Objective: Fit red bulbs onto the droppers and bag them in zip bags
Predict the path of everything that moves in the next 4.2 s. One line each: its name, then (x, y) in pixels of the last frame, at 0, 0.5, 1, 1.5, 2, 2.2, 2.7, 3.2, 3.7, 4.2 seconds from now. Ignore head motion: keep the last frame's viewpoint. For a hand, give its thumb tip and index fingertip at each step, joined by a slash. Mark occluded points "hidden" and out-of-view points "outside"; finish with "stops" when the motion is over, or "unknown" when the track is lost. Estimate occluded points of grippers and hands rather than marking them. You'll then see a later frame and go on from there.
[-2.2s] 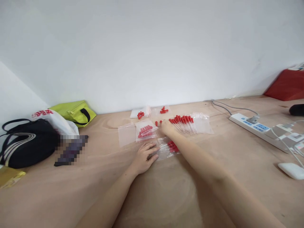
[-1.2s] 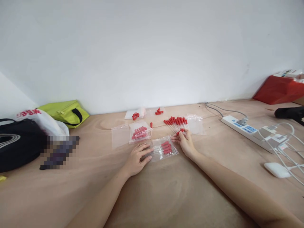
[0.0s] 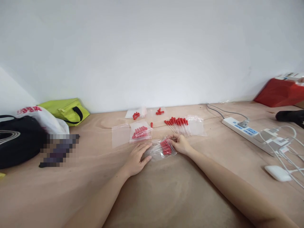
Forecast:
clear zip bag: (161, 149) (164, 149) (167, 143) (159, 126) (139, 133) (126, 136) stops
clear zip bag: (121, 136) (121, 136) (121, 134) (115, 150) (164, 157) (167, 160) (160, 157) (162, 154) stops
dropper with red bulb: (152, 129) (152, 129) (152, 129) (152, 129) (152, 129) (154, 126) (159, 127) (177, 131) (182, 135) (185, 137)
left hand: (150, 156)/(153, 145) (151, 158)/(155, 150) (136, 143)/(134, 135) (145, 159)/(129, 154) (168, 187)/(172, 175) (161, 175)/(167, 168) (148, 157)/(152, 155) (154, 164)/(157, 157) stops
right hand: (167, 141)/(167, 141) (169, 136)/(171, 139) (174, 133)/(174, 136) (168, 124)/(169, 126) (151, 128)/(152, 133) (154, 126)/(154, 125) (157, 128)/(159, 123) (177, 127)/(177, 120) (183, 133)/(186, 126) (185, 134)/(189, 129)

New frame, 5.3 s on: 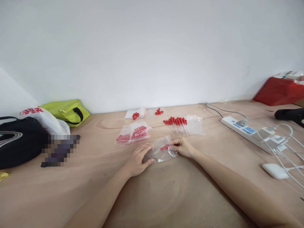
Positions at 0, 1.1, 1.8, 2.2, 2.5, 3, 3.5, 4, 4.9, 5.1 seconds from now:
dropper with red bulb: (170, 125) (177, 125) (177, 136) (164, 144) (161, 150) hidden hidden hidden hidden hidden
dropper with red bulb: hidden hidden hidden hidden hidden (170, 124) (182, 127) (180, 134) (161, 147) hidden
dropper with red bulb: hidden hidden hidden hidden (168, 126) (168, 126) (168, 126) (168, 126) (168, 126) (158, 136)
left hand: (152, 159)/(154, 146) (150, 157)/(153, 151) stops
right hand: (168, 149)/(166, 147) (174, 126)/(179, 116) (178, 133)/(182, 133) (170, 143)/(173, 140) (168, 145)/(170, 150) (170, 127)/(168, 126) (179, 126)/(184, 116) (180, 131)/(184, 129) (171, 138)/(171, 142) (161, 135)/(161, 133)

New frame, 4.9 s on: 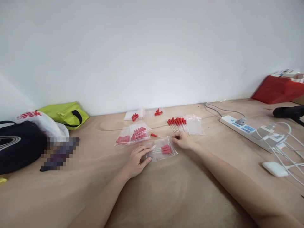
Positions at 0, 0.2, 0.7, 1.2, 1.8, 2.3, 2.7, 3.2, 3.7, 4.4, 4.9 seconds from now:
dropper with red bulb: (159, 137) (158, 137) (179, 126) (179, 136) (162, 146) hidden hidden hidden hidden hidden hidden
dropper with red bulb: hidden hidden hidden hidden (172, 126) (172, 126) (168, 126) (181, 133) (178, 136) (162, 145) (159, 145)
right hand: (171, 139)/(171, 143) (161, 136)/(161, 134) (179, 122)/(176, 122) (179, 132)/(184, 130) (167, 143)/(167, 145) (174, 131)/(172, 129) (171, 128)/(170, 124) (179, 134)/(186, 123) (177, 132)/(182, 131) (168, 143)/(169, 139) (166, 145)/(168, 144)

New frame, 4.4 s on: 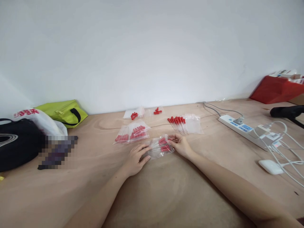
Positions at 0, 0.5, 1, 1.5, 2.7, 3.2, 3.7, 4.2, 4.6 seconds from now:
clear zip bag: (159, 147) (158, 148) (160, 148) (174, 135) (155, 130) stops
clear zip bag: hidden hidden hidden (192, 123) (194, 124) (156, 146) (160, 155) (156, 157) (155, 155)
dropper with red bulb: hidden hidden hidden hidden hidden (172, 125) (172, 125) (178, 123) (178, 139)
left hand: (148, 156)/(153, 148) (148, 156)/(153, 149) (149, 158)/(154, 150) (148, 156)/(151, 147) (148, 157)/(152, 151) (146, 154)/(139, 135) (155, 167)/(159, 157) (155, 166)/(159, 156) (154, 163)/(156, 154)
right hand: (167, 142)/(168, 138) (165, 144)/(167, 143) (164, 137)/(167, 138) (181, 127)/(185, 129) (203, 120)/(201, 120) (169, 145)/(166, 148) (180, 128)/(178, 126) (182, 123)/(180, 121) (175, 139)/(182, 128)

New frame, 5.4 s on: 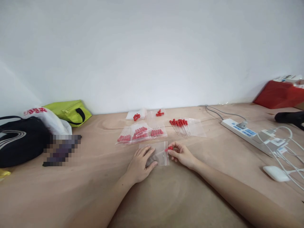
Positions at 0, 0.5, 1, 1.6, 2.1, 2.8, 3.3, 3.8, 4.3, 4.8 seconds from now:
clear zip bag: (155, 154) (158, 152) (158, 153) (159, 155) (159, 154) (160, 154) stops
dropper with red bulb: (164, 151) (166, 148) (158, 154) (158, 155) (158, 155) (158, 155) hidden hidden hidden hidden
dropper with red bulb: hidden hidden hidden (178, 125) (181, 138) (164, 148) (157, 151) hidden hidden hidden
dropper with red bulb: hidden hidden hidden hidden hidden hidden hidden (176, 125) (181, 134) (175, 141)
left hand: (155, 162)/(154, 150) (151, 157)/(154, 151) (151, 158)/(155, 154) (151, 159)/(154, 156) (151, 159)/(155, 156) (151, 159)/(153, 150) (151, 160)/(154, 154) (151, 160)/(155, 155) (151, 160)/(155, 155) (152, 161)/(155, 151)
right hand: (167, 151)/(170, 149) (168, 150)/(170, 147) (166, 152)/(163, 152) (178, 128)/(179, 126) (180, 137)/(187, 128) (167, 147)/(170, 146) (176, 129)/(176, 127) (173, 123)/(177, 124) (180, 132)/(185, 123) (176, 137)/(179, 137)

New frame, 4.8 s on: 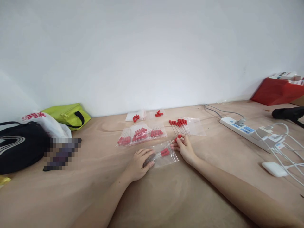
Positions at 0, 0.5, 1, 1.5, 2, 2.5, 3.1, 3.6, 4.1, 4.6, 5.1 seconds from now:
dropper with red bulb: (175, 141) (163, 149) (160, 151) hidden hidden hidden hidden hidden hidden hidden hidden
dropper with red bulb: (173, 127) (173, 127) (173, 127) (172, 123) (178, 137) (170, 143) (160, 150) stops
dropper with red bulb: hidden hidden hidden hidden hidden (177, 127) (177, 127) (176, 126) (177, 131) (178, 137) (178, 139)
right hand: (176, 137)/(179, 137) (166, 145)/(167, 147) (174, 133)/(172, 134) (175, 129)/(175, 122) (175, 139)/(183, 128) (173, 140)/(176, 140) (167, 146)/(167, 145) (178, 129)/(176, 127) unknown

